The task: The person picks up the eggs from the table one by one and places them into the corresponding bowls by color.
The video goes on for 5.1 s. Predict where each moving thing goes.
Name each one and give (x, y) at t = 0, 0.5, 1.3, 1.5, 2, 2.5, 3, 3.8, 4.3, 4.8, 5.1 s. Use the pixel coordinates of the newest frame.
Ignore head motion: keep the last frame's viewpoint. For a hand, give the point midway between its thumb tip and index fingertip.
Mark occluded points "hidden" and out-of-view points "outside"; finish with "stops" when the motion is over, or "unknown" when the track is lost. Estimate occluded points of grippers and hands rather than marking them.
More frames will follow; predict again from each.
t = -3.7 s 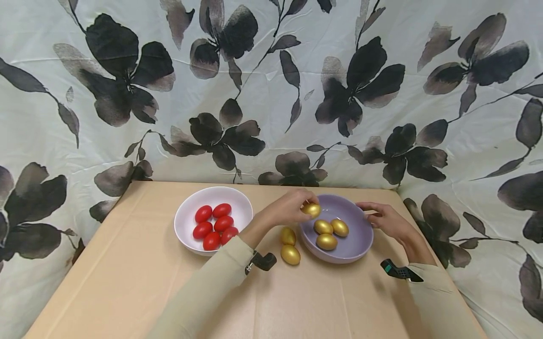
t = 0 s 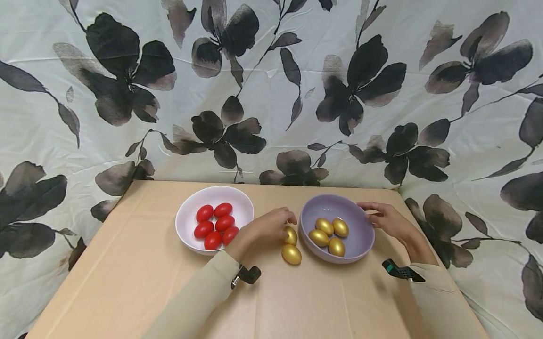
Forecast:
gold egg: (290, 235) (293, 234) (293, 235) (292, 233) (289, 224) (291, 216) (299, 210) (318, 219) (324, 228) (322, 236) (320, 228)
left hand: (290, 231) (294, 236) (292, 237) (292, 234) (288, 226) (291, 216) (300, 212) (320, 223) (325, 231) (324, 238) (322, 234)

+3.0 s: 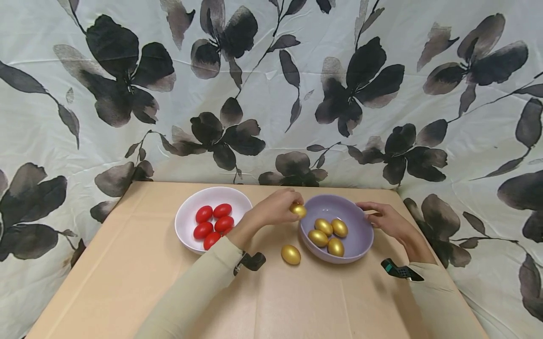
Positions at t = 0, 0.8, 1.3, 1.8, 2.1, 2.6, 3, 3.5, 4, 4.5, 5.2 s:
gold egg: (298, 211) (317, 219) (323, 229) (321, 237) (319, 228) (318, 224) stops
left hand: (299, 212) (319, 223) (324, 232) (323, 239) (321, 235) (304, 223) (294, 230) (293, 247) (293, 253) (293, 255) (292, 250)

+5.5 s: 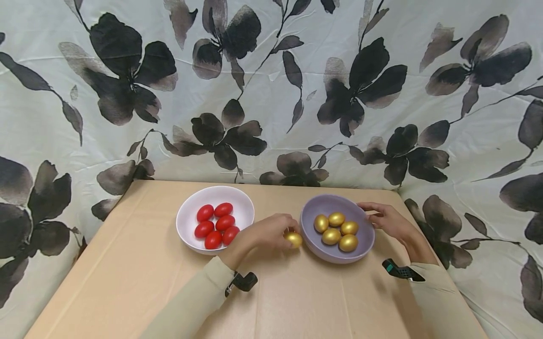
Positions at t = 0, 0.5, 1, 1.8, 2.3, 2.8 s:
gold egg: (294, 240) (295, 231) (304, 225) (318, 231) (322, 236) (328, 242)
left hand: (294, 243) (298, 234) (306, 228) (320, 233) (323, 237) unknown

